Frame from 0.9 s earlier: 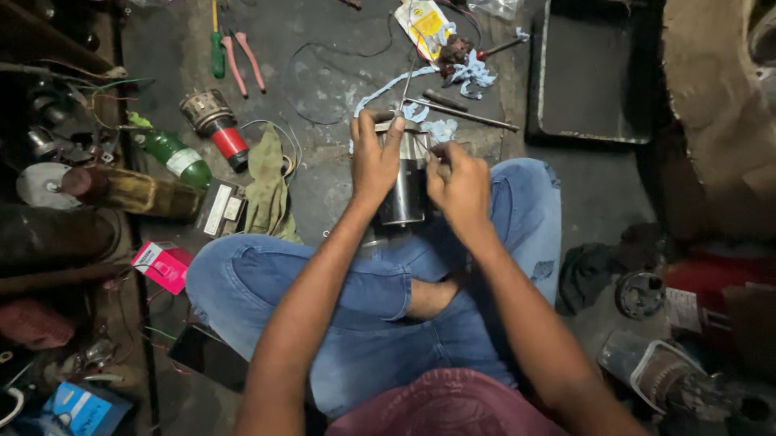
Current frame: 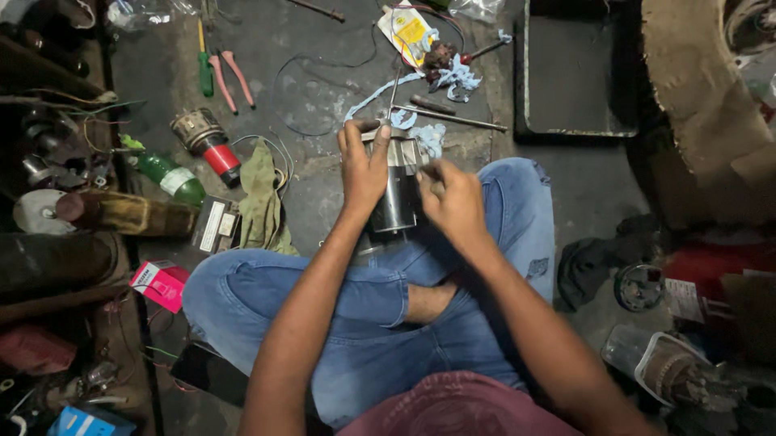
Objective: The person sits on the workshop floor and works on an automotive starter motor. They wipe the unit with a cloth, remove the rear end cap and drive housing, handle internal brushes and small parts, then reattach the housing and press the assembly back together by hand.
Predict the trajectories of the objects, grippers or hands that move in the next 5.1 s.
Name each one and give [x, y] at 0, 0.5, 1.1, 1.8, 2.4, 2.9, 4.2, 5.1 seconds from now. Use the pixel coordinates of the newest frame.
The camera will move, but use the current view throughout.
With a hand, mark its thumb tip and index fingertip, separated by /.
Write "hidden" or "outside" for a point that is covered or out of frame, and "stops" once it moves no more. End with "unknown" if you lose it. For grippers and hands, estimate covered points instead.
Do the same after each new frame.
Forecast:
black and silver starter motor: [395, 182] [394, 187] [396, 186] [394, 183] [399, 179] [402, 177] [422, 180] [393, 192]
small screwdriver: [433, 184] [436, 193] [440, 202] [436, 170] [444, 155] [435, 157] [476, 192] [419, 207]
left hand: [386, 130]/[371, 126] [385, 132]/[369, 128] [388, 133]/[372, 129] [389, 129]/[373, 124] [388, 126]/[373, 123] [388, 122]/[374, 120] [398, 124]/[387, 124] [413, 198]/[398, 135]
right hand: [421, 175]/[424, 169] [425, 185]/[429, 182] [432, 193]/[434, 183] [428, 168]/[431, 161] [429, 146]/[433, 141] [430, 148]/[434, 142] [439, 197]/[452, 186] [397, 202]/[414, 178]

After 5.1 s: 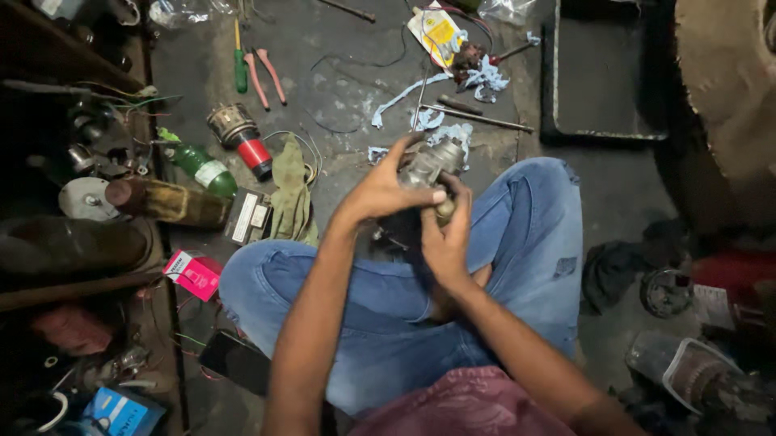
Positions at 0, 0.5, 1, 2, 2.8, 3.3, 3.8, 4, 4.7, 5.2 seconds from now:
black and silver starter motor: [418, 191] [418, 177] [426, 174] [435, 173] [434, 185] [437, 176] [442, 176] [442, 174] [440, 162] [440, 162]
small screwdriver: [444, 207] [464, 157] [474, 169] [447, 195] [456, 202] [461, 207] [438, 216] [429, 196] [430, 180] [432, 184]
left hand: [439, 197]/[424, 135] [414, 169]/[403, 126] [404, 180]/[390, 153] [398, 164]/[406, 166] [391, 178]/[400, 179] [400, 168]/[401, 157] [403, 166]/[410, 151] [403, 165]/[408, 150] [403, 158]/[407, 144] [403, 157]/[406, 143]
right hand: [423, 201]/[440, 178] [445, 158]/[462, 125] [453, 171]/[455, 143] [440, 194]/[444, 169] [467, 373]/[425, 343] [447, 197]/[450, 173] [432, 208]/[433, 195] [425, 195]/[425, 185] [428, 180]/[432, 176] [428, 184]/[433, 179]

